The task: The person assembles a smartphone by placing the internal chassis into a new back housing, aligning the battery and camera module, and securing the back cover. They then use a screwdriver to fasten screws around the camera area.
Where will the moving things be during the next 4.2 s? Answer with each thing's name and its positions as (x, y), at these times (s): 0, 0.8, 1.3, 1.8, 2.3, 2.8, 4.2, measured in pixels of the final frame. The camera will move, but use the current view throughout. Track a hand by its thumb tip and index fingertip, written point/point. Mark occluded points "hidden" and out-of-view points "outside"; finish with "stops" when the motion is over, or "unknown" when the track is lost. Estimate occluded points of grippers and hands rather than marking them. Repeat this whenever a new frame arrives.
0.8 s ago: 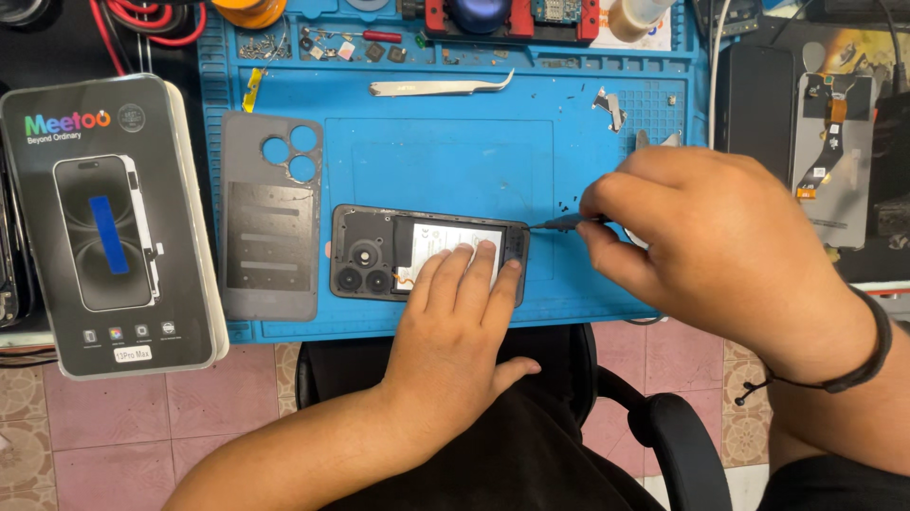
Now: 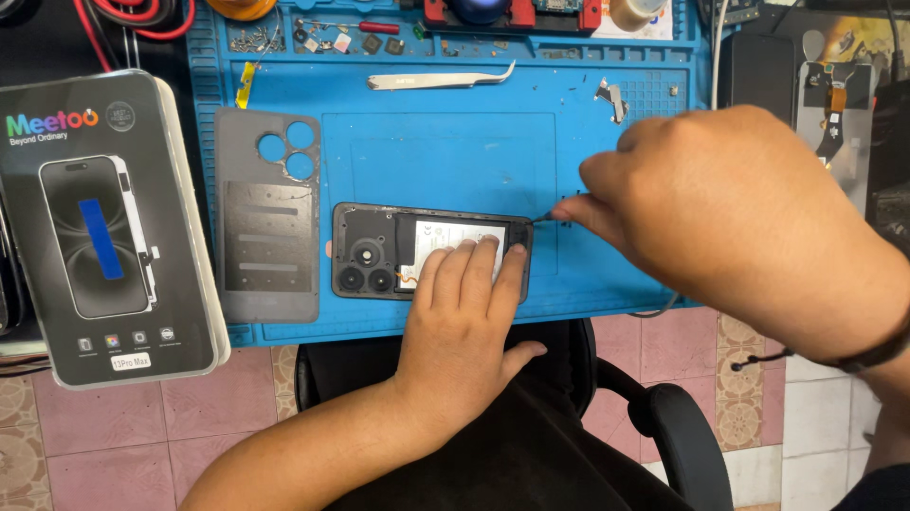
small precision screwdriver with dark handle: (549, 216) (552, 216) hidden hidden hidden hidden (697, 275)
left hand: (542, 354)/(518, 249) (543, 352)/(516, 249) (543, 352)/(517, 251) (544, 352)/(518, 251) (545, 351)/(519, 252) (544, 352)/(518, 253) (530, 325)/(509, 255)
right hand: (593, 220)/(650, 205) (566, 234)/(596, 207) (607, 256)/(559, 229) (573, 233)/(617, 204) (577, 235)/(623, 211) (588, 240)/(613, 218) (710, 278)/(714, 269)

